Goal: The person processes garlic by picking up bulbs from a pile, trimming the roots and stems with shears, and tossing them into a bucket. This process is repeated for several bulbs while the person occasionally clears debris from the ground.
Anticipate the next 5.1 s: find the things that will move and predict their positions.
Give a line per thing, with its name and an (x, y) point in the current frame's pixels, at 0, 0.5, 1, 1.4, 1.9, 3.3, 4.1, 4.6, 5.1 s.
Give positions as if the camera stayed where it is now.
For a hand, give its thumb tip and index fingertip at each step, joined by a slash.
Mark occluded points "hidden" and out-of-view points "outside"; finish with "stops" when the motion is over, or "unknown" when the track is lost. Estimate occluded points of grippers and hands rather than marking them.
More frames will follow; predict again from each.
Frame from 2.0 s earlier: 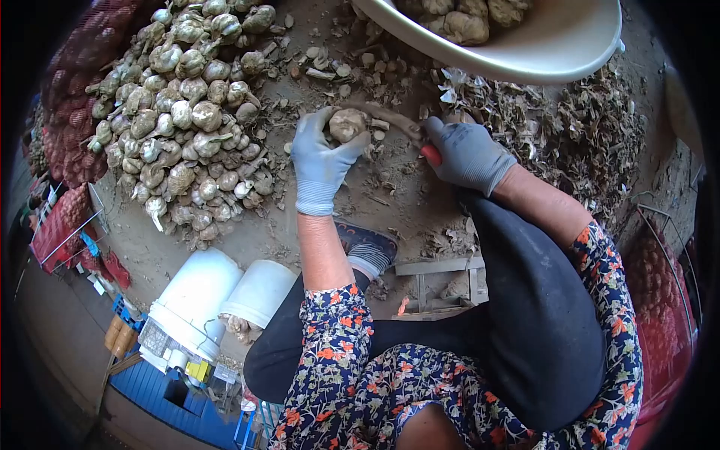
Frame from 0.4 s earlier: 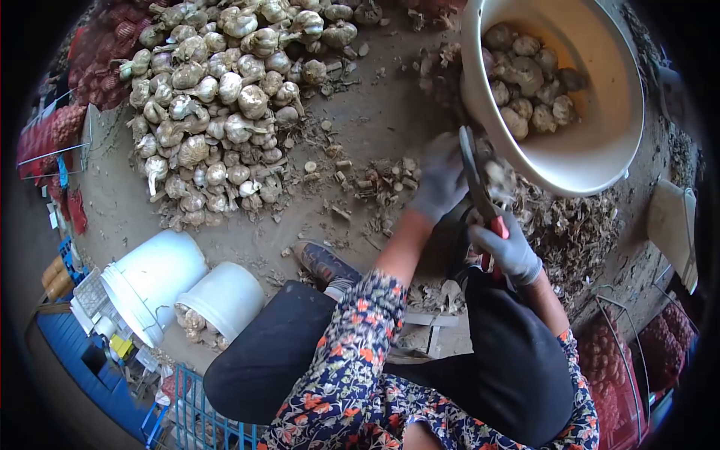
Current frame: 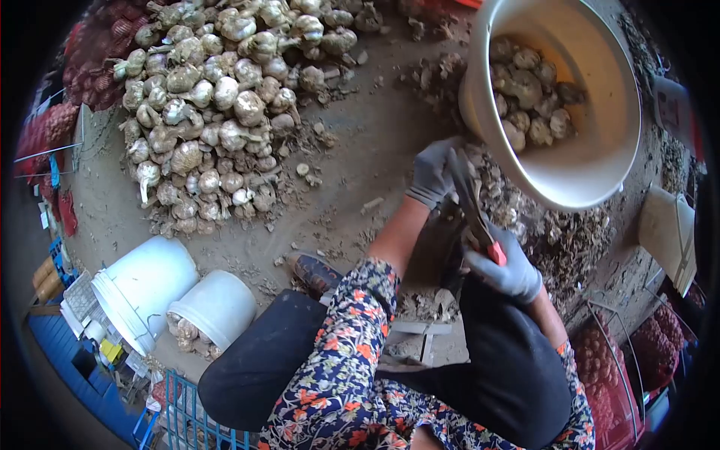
red-handled shears: (480, 225) (483, 194) (450, 187) (439, 184) (423, 200) (436, 206) (434, 224) (459, 252) (580, 307)
garlic bulb: hidden hidden (383, 135) (386, 149) (375, 168) hidden hidden hidden hidden
garlic bulb: hidden hidden hidden hidden hidden hidden (352, 184) (314, 284) (289, 336)
left hand: (443, 141)/(434, 126) (445, 116)/(444, 88) (381, 155)/(378, 127) (395, 162)/(380, 134) (390, 188)/(374, 150) (319, 80)/(314, 54) (371, 197)/(352, 167) (342, 282)/(316, 279) (287, 331)/(288, 332)
right hand: (469, 257)/(470, 245) (466, 225)/(462, 213) (453, 208)/(464, 203) (445, 204)/(460, 193) (433, 218)/(449, 196) (428, 232)/(432, 226) (441, 249)/(443, 237) (464, 280)/(466, 267) (543, 329)/(548, 305)

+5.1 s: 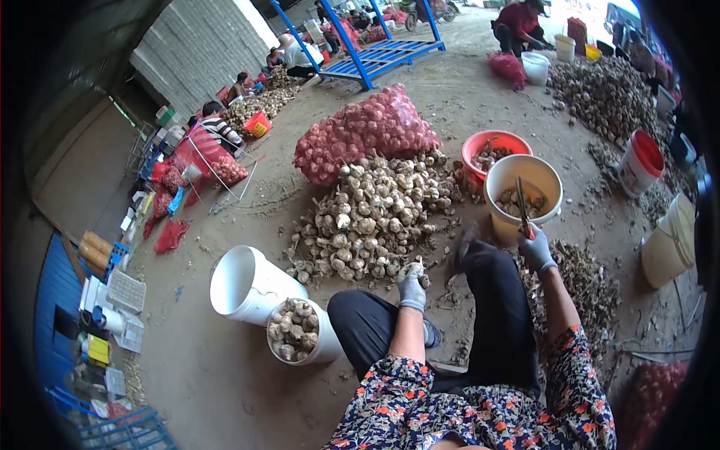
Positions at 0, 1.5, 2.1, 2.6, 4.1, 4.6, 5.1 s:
red-handled shears: (525, 219) (468, 193) (468, 213) (468, 217) (462, 230) (469, 231) (463, 230)
garlic bulb: (415, 270) (439, 167) (447, 186) (439, 201) hidden hidden hidden
left hand: (417, 263)/(416, 265) (439, 169)/(442, 164) (453, 191)/(446, 182) (445, 206)/(438, 197) (443, 203)/(434, 200) (444, 212)/(432, 201) (442, 222)/(436, 212)
right hand: (519, 236)/(520, 233) (466, 204)/(465, 197) (464, 220)/(470, 220) (475, 228)/(477, 216) (463, 239)/(467, 236) (467, 239)/(472, 239) (467, 239)/(475, 232)

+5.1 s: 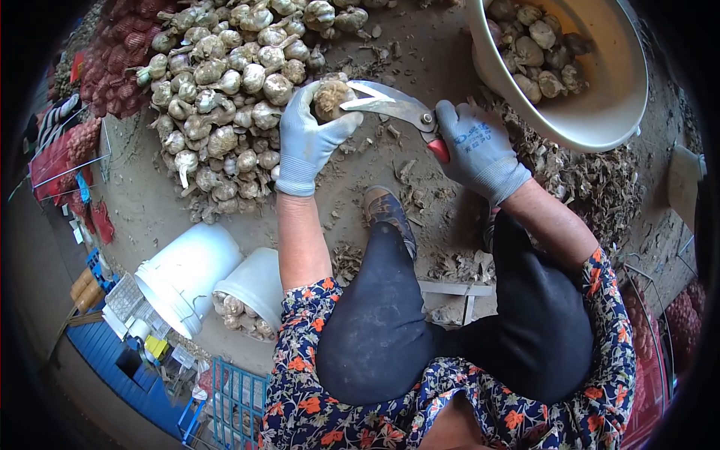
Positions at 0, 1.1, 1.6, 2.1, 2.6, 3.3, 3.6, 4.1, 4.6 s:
red-handled shears: (419, 117) (411, 136) (429, 141) (444, 146) (434, 157) (397, 137) (434, 126) (426, 139) (427, 146)
garlic bulb: (332, 100) (343, 103) (354, 108) (407, 83) hidden hidden hidden hidden hidden
garlic bulb: hidden hidden hidden hidden (275, 87) (333, 129) (358, 121) (359, 125) (365, 132)
left hand: (359, 117)/(335, 86) (362, 121)/(324, 85) (380, 116)/(331, 81) (438, 104)/(363, 44) (292, 92)/(248, 86) (341, 128)/(341, 115) (351, 139)/(346, 101) (385, 141)/(352, 97) (384, 156)/(349, 103)
right hand: (430, 142)/(449, 122) (425, 163)/(436, 140) (438, 163)/(451, 148) (439, 161)/(452, 157) (434, 176)/(444, 166) (405, 163)/(410, 140) (418, 154)/(430, 153) (442, 165)/(444, 139) (450, 169)/(453, 141)

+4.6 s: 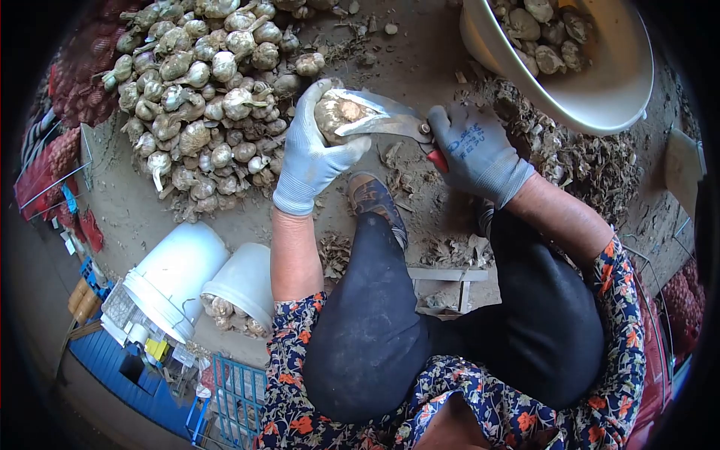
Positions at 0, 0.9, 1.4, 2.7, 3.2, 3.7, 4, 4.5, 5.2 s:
red-handled shears: (414, 127) (427, 140) (437, 142) (444, 154) (388, 111) (412, 134) (410, 143) (416, 114) (433, 127)
garlic bulb: (341, 116) (358, 136) (364, 145) (552, 29) stops
garlic bulb: hidden hidden hidden (210, 64) (308, 92) (328, 91) (329, 85) (324, 92) (350, 100)
left hand: (365, 141)/(323, 84) (375, 174)/(367, 113) (376, 179)/(377, 117) (236, 72)/(218, 55) (327, 100)/(293, 70) (317, 100)/(306, 71) (314, 90)/(313, 71) (357, 113)/(326, 71) (371, 115)/(358, 80)
right hand: (441, 152)/(443, 121) (446, 157)/(443, 126) (456, 154)/(452, 124) (449, 175)/(458, 162) (400, 135)/(410, 115) (407, 169)/(420, 157) (406, 178)/(420, 159) (434, 145)/(441, 109) (441, 155)/(452, 137)

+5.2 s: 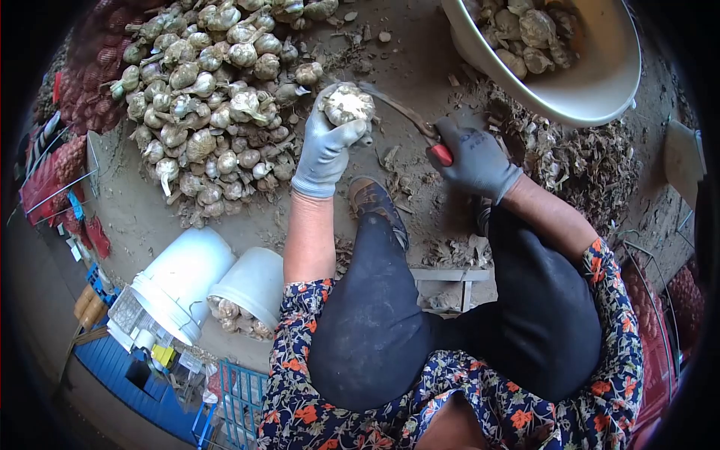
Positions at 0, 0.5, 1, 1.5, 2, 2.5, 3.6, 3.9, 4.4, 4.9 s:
red-handled shears: (425, 129) (437, 125) (393, 97) (401, 116) (395, 121) (406, 115) (422, 138) (399, 122) (403, 122) (410, 134)
garlic bulb: (348, 107) outside hidden hidden hidden hidden hidden hidden hidden hidden
garlic bulb: hidden hidden (305, 78) (333, 87) (327, 92) (337, 100) (536, 51) hidden hidden hidden
garlic bulb: hidden hidden hidden hidden hidden hidden (256, 97) (300, 99) (318, 122) (335, 129)
left hand: (364, 120)/(352, 88) (271, 40)/(240, 30) (324, 75)/(292, 65) (338, 113)/(312, 69) (338, 111)/(321, 72) (361, 121)/(331, 78) (269, 101)/(241, 85) (315, 122)/(283, 75) (330, 148)/(318, 94) (349, 155)/(348, 109)
right hand: (434, 155)/(444, 138) (436, 152)/(449, 139) (404, 121)/(415, 102) (393, 144)/(409, 153) (397, 152)/(408, 131) (431, 139)/(431, 107) (432, 159)/(444, 146) (419, 153)/(422, 118) (430, 148)/(424, 106) (436, 155)/(434, 128)

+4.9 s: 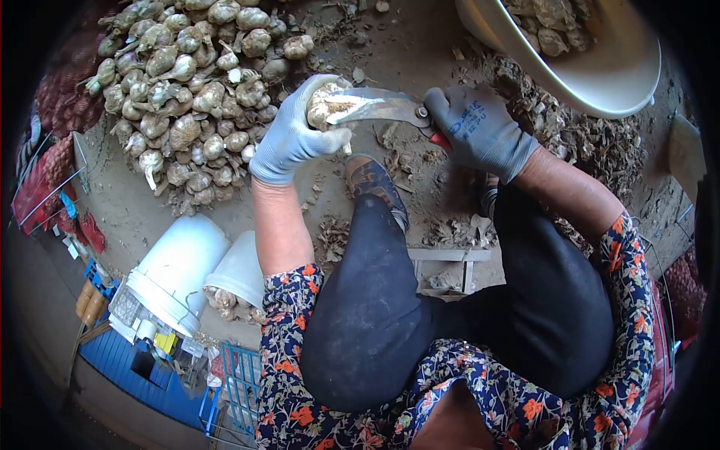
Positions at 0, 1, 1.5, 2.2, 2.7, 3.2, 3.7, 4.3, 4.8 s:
red-handled shears: (413, 111) (421, 125) (431, 115) (422, 126) (418, 119) (411, 133) (425, 109) (411, 123) (408, 120)
garlic bulb: (330, 107) (353, 116) (343, 97) (333, 84) (328, 83) (330, 85) (324, 84) (342, 85) (336, 85)
left hand: (346, 137)/(343, 85) (365, 135)/(359, 95) (369, 119)/(340, 77) (373, 88)/(317, 71) (355, 95)/(302, 68) (361, 97)/(307, 75) (359, 84)/(307, 74) (361, 92)/(318, 72) (356, 99)/(330, 69)
right hand: (442, 135)/(440, 106) (435, 148)/(444, 127) (453, 141)/(458, 107) (436, 160)/(451, 136) (432, 147)/(445, 123) (420, 167)/(437, 140) (425, 134)/(443, 124) (417, 153)/(435, 136) (411, 150)/(428, 126)

